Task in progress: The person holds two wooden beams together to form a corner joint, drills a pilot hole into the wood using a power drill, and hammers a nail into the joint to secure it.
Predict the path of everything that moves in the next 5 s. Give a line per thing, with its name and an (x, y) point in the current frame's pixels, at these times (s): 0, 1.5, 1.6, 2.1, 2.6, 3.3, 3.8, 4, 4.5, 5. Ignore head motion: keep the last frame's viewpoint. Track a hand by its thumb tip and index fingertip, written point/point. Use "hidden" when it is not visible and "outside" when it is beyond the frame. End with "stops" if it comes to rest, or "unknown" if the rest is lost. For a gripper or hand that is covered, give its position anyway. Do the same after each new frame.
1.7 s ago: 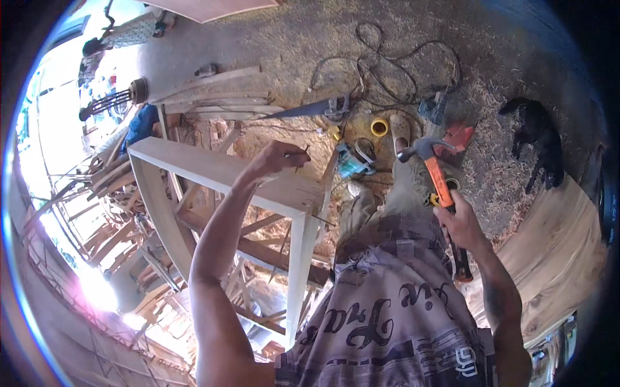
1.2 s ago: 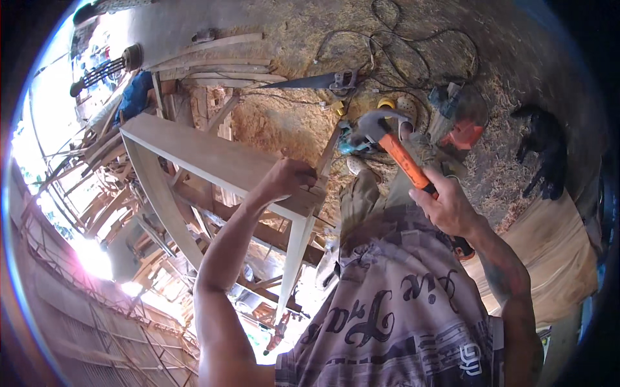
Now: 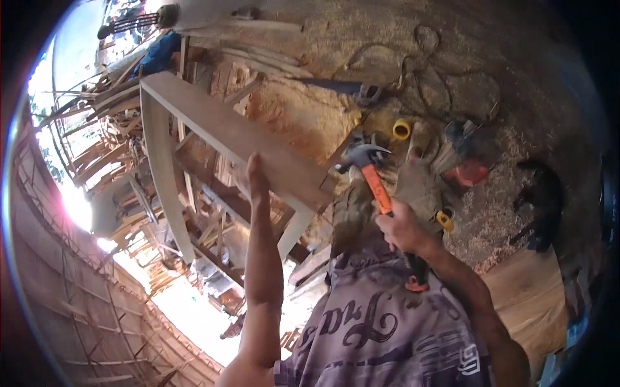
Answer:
claw hammer with orange and black handle: (386, 207) (403, 196) (463, 150) (397, 193) (420, 192) (461, 165) (514, 142) (395, 219) stops
left hand: (257, 150)/(227, 157) (252, 156)/(254, 155) (256, 160)/(261, 160) (250, 163)/(269, 158) (321, 252)/(310, 219) (318, 244)/(299, 218) (319, 243)/(301, 217) (318, 241)/(301, 215) (319, 244)/(303, 218) (320, 239)/(303, 220)
right hand: (382, 222)/(382, 218) (398, 214)/(401, 207) (449, 161)/(455, 161) (392, 209)/(397, 202) (409, 206)/(415, 201) (450, 178)/(456, 182) (496, 143)/(502, 144) (418, 206)/(424, 202) (394, 237)/(398, 230) (399, 242)/(402, 233)

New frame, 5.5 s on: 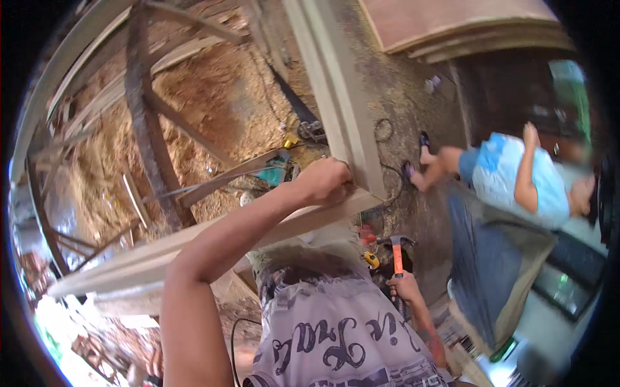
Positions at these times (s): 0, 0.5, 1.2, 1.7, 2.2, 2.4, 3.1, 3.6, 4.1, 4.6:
claw hammer with orange and black handle: (398, 271) (361, 291) (382, 265) (439, 229) (442, 218) (407, 233) (423, 233) (357, 307) (326, 326) (283, 333)
left hand: (345, 192)/(346, 185) (355, 125)/(359, 130) (331, 215)/(323, 202) (329, 217)/(328, 207) (317, 221)/(321, 206) (307, 223)/(312, 207) (323, 217)/(324, 206) (339, 220)/(333, 205) (388, 255)/(410, 242) (359, 290)/(359, 285)
right hand: (389, 282)/(393, 280) (350, 297)/(351, 301) (375, 273)/(380, 274) (429, 228)/(431, 228) (432, 215)/(432, 217) (407, 238)/(405, 236) (412, 244)/(416, 241) (345, 309)/(347, 313) (316, 326)/(314, 328) (281, 328)/(276, 333)

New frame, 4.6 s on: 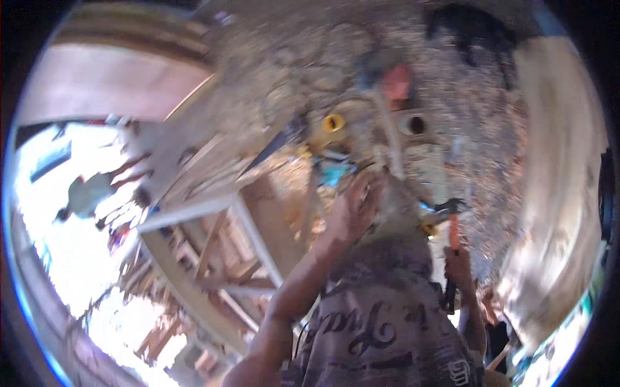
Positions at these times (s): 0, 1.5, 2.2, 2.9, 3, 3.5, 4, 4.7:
claw hammer with orange and black handle: (453, 248) (307, 110) (301, 178) (383, 234) (379, 239) (368, 245) (374, 241) (314, 224)
metal nail: hidden hidden hidden hidden hidden (249, 145) (240, 151) (251, 162)
left hand: (373, 186)/(373, 177) (275, 219)/(259, 229) (274, 221)/(257, 231) (237, 228)/(229, 215) (220, 242)/(220, 218) (258, 181)/(258, 174) (255, 180)/(254, 175) (262, 189)/(259, 184)
right hand: (445, 249)/(449, 255) (294, 105)/(301, 122) (301, 193)/(303, 185) (377, 243)/(384, 232) (377, 249)/(381, 235) (363, 257)/(368, 250) (366, 249)/(373, 243) (306, 228)/(309, 235)

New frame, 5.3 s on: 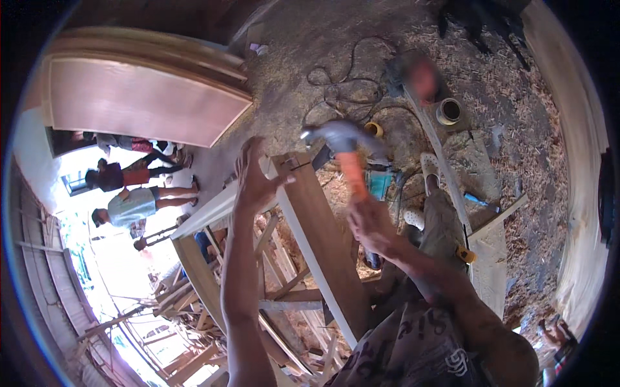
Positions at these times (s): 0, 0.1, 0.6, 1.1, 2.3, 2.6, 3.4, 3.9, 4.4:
claw hammer with orange and black handle: (359, 195) (403, 199) (337, 201) (352, 193) (337, 213) (511, 247) (401, 215) (407, 216) (426, 185)
left hand: (291, 170)/(262, 140) (292, 183)/(252, 156) (290, 182)/(258, 160) (285, 179)/(251, 159) (294, 205)/(259, 183) (294, 218)/(259, 198) (295, 218)/(261, 198) (291, 217)/(258, 198) (294, 205)/(258, 186)
right hand: (351, 198)/(350, 207) (390, 205)/(374, 212) (325, 204)/(333, 215) (345, 192)/(345, 208) (338, 215)/(336, 223) (471, 219)/(444, 223) (407, 211)/(395, 228) (413, 205)/(396, 221) (445, 177)/(419, 196)

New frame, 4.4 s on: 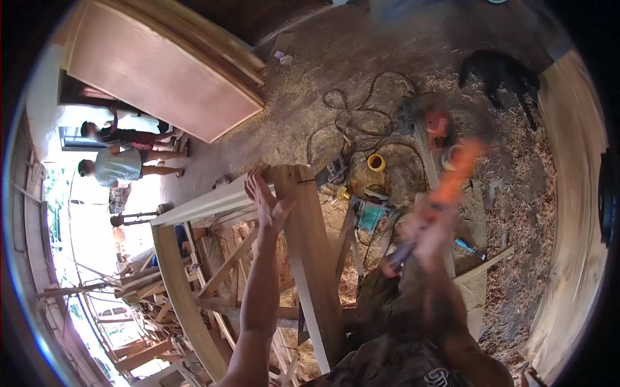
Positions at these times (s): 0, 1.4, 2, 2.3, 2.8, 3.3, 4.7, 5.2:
claw hammer with orange and black handle: (438, 201) (351, 217) (414, 199) (334, 229) (335, 231) (341, 226) outside (392, 24)
left hand: (299, 196)/(266, 168) (265, 175)/(267, 167) (261, 174)/(266, 165) (267, 179)/(271, 169) (269, 175)/(275, 164) (265, 176)/(268, 165) (322, 236)/(298, 228) (320, 232)/(297, 223)
right hand: (457, 197)/(430, 211) (357, 216)/(344, 240) (435, 185)/(397, 215) (341, 213)/(331, 246) (345, 213)/(333, 251) (352, 206)/(342, 247) outside (388, 31)/(390, 28)

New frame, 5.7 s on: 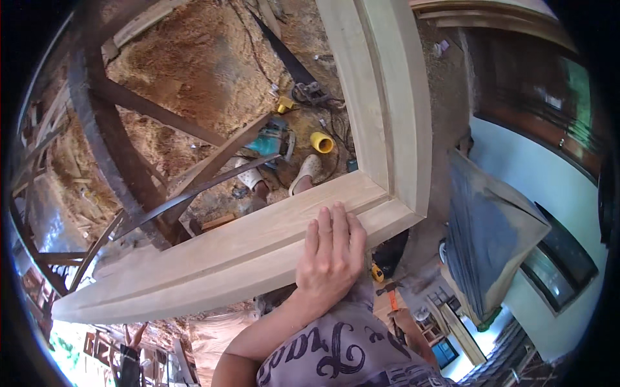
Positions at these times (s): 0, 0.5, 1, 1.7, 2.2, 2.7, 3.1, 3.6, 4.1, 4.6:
claw hammer with orange and black handle: (394, 308) (404, 239) (432, 230) (431, 246) (458, 223) (468, 213) (503, 207) hidden outside (475, 94)
left hand: (349, 238)/(348, 217) (346, 233)/(347, 215) (335, 224)/(329, 223) (321, 208)/(321, 205) (323, 213)/(325, 210) (322, 218)/(323, 213) (330, 226)/(331, 212) (290, 241)/(288, 233) (279, 258)/(277, 245) (305, 247)/(299, 236)
right hand: (391, 312)/(390, 316) (399, 245)/(399, 246) (426, 235)/(425, 234) (451, 219)/(448, 222) (477, 209)/(473, 209) (461, 218)/(461, 211) (494, 223)/(496, 212) unknown

